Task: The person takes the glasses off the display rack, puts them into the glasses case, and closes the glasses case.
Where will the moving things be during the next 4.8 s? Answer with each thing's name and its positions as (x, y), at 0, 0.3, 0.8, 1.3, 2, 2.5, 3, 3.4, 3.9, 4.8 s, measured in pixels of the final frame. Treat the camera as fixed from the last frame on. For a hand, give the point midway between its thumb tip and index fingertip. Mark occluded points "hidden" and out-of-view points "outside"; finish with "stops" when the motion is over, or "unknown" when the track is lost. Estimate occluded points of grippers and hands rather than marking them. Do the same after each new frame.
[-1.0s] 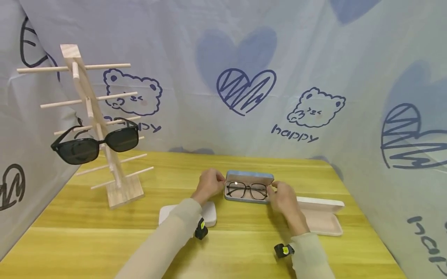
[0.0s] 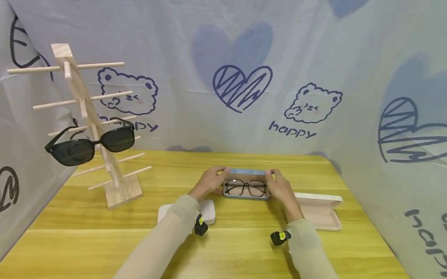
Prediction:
left hand: (227, 167) (227, 167) (228, 171) (228, 175) (226, 182) (226, 183) (223, 174) (209, 163) (194, 161) (156, 150)
right hand: (265, 169) (263, 171) (262, 175) (264, 179) (261, 186) (260, 186) (257, 176) (242, 164) (226, 157) (187, 143)

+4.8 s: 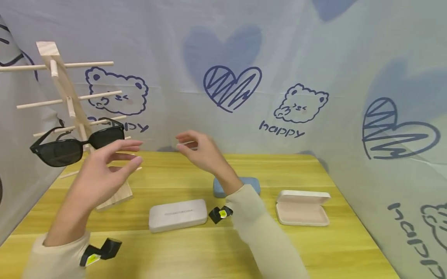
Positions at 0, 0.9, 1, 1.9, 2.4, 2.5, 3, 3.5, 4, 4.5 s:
black sunglasses: (83, 144) (83, 144) (83, 144) (85, 143) (102, 150) (104, 151) (134, 155) (171, 167) (193, 174) (210, 184)
right hand: (178, 143) (138, 127) (136, 127) (128, 127) (141, 130) (144, 131) (169, 135) (198, 150) (216, 157) (229, 167)

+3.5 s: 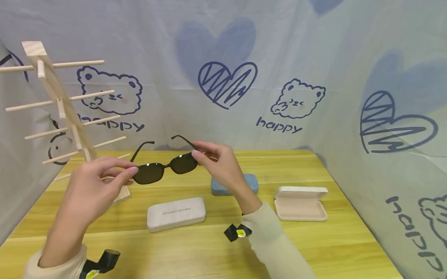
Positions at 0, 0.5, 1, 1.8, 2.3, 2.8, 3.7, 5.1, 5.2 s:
black sunglasses: (166, 167) (190, 173) (207, 182) (214, 191) (214, 190) (215, 190) (220, 192) (287, 204) (292, 204)
left hand: (139, 167) (167, 173) (183, 174) (192, 181) (192, 180) (194, 181) (203, 187) (264, 195) (267, 194)
right hand: (193, 148) (213, 155) (226, 165) (234, 175) (232, 178) (232, 179) (236, 180) (299, 190) (304, 192)

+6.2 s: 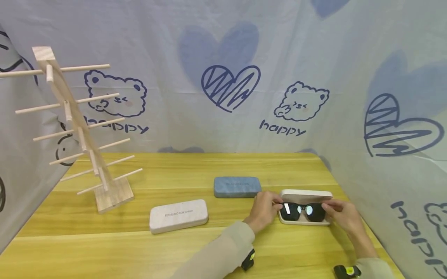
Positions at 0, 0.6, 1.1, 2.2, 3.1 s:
left hand: (278, 200) (277, 199) (281, 185) (284, 194) (283, 207)
right hand: (317, 200) (319, 202) (324, 192) (321, 198) (320, 207)

